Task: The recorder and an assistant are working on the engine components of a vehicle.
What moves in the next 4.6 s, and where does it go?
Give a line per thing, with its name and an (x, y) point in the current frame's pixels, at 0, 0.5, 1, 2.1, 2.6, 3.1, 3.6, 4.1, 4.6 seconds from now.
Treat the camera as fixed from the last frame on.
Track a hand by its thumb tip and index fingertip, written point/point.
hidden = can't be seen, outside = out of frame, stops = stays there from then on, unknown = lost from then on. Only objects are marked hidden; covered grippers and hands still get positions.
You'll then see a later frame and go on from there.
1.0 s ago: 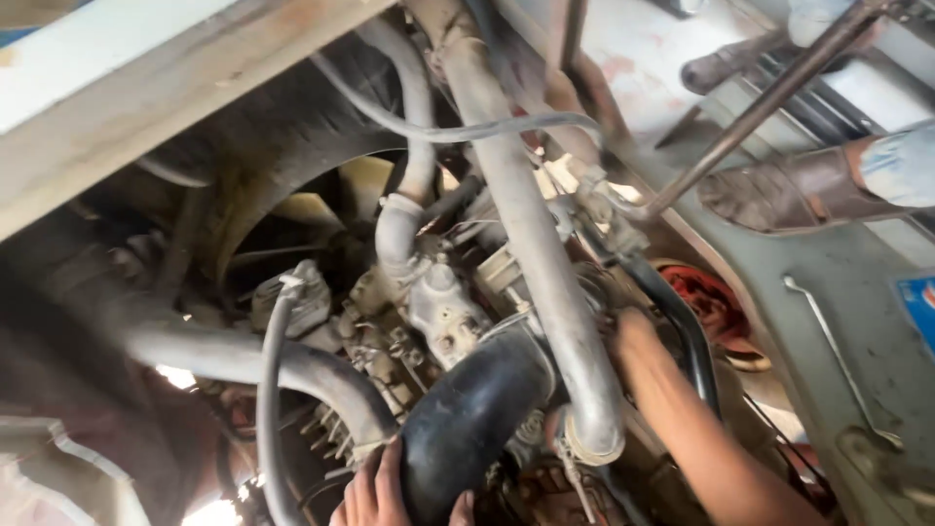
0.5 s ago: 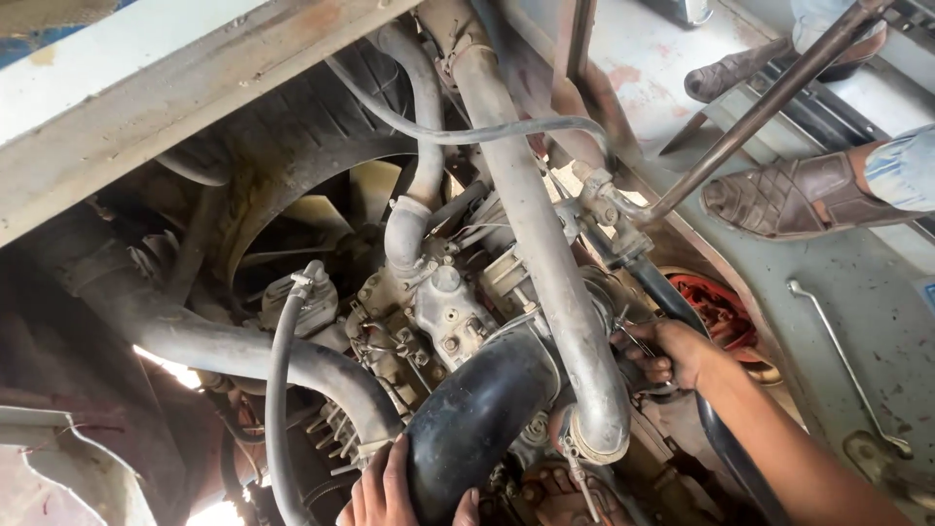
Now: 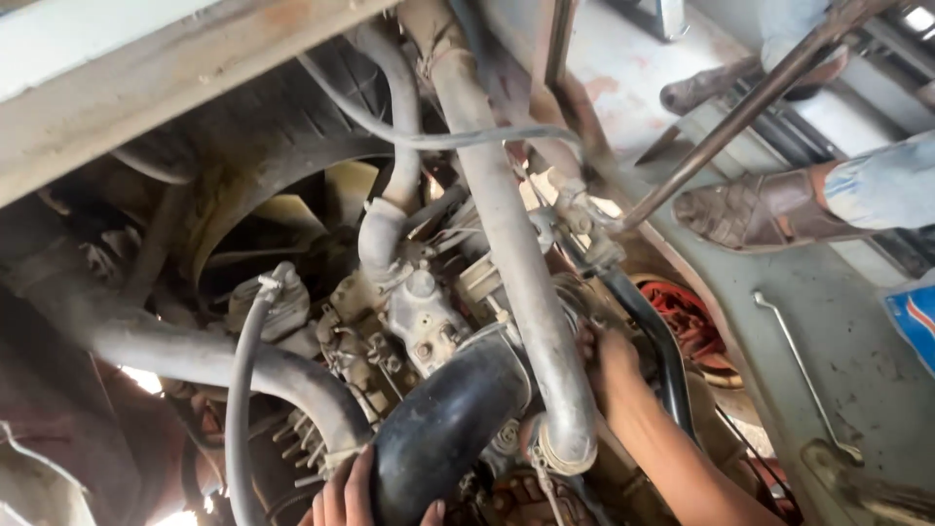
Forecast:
small metal spanner: (613, 348) (611, 343) hidden (608, 348) (615, 353) (622, 359) (629, 364) (614, 350) hidden
left hand: (434, 497)/(360, 439) (433, 493)/(364, 429) (432, 485)/(359, 444) (436, 490)/(365, 439) (415, 503)/(352, 472) unknown
right hand: (606, 337)/(587, 337) (614, 333)/(595, 346) (610, 337)/(599, 339) (597, 338)/(595, 354) (609, 333)/(601, 335) (626, 343)/(608, 342) (628, 345)/(610, 363) (611, 342)/(603, 356) (600, 335)/(591, 338)

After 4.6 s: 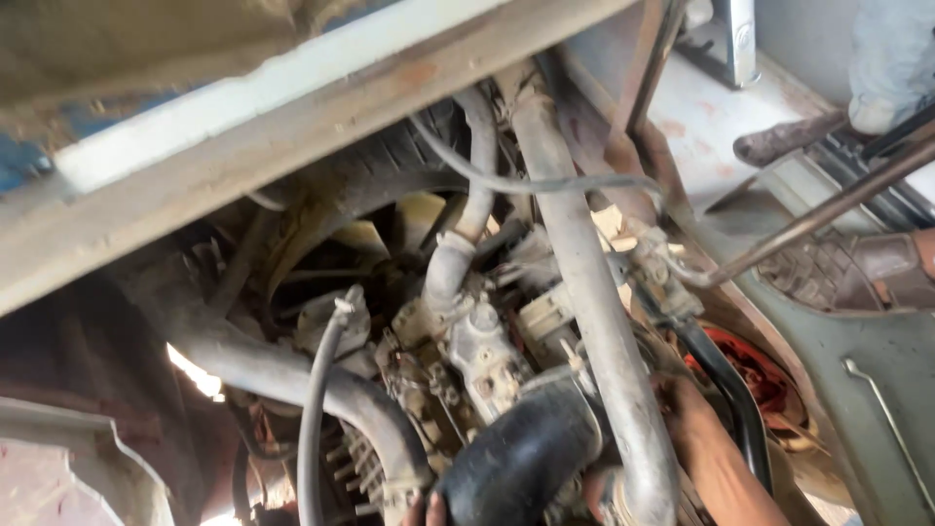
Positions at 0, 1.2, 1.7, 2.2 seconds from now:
left hand: (450, 498)/(424, 479) (492, 513)/(419, 470) unknown
right hand: (650, 371)/(641, 373) (653, 383)/(645, 395) (637, 391)/(641, 395) (640, 388)/(631, 394)

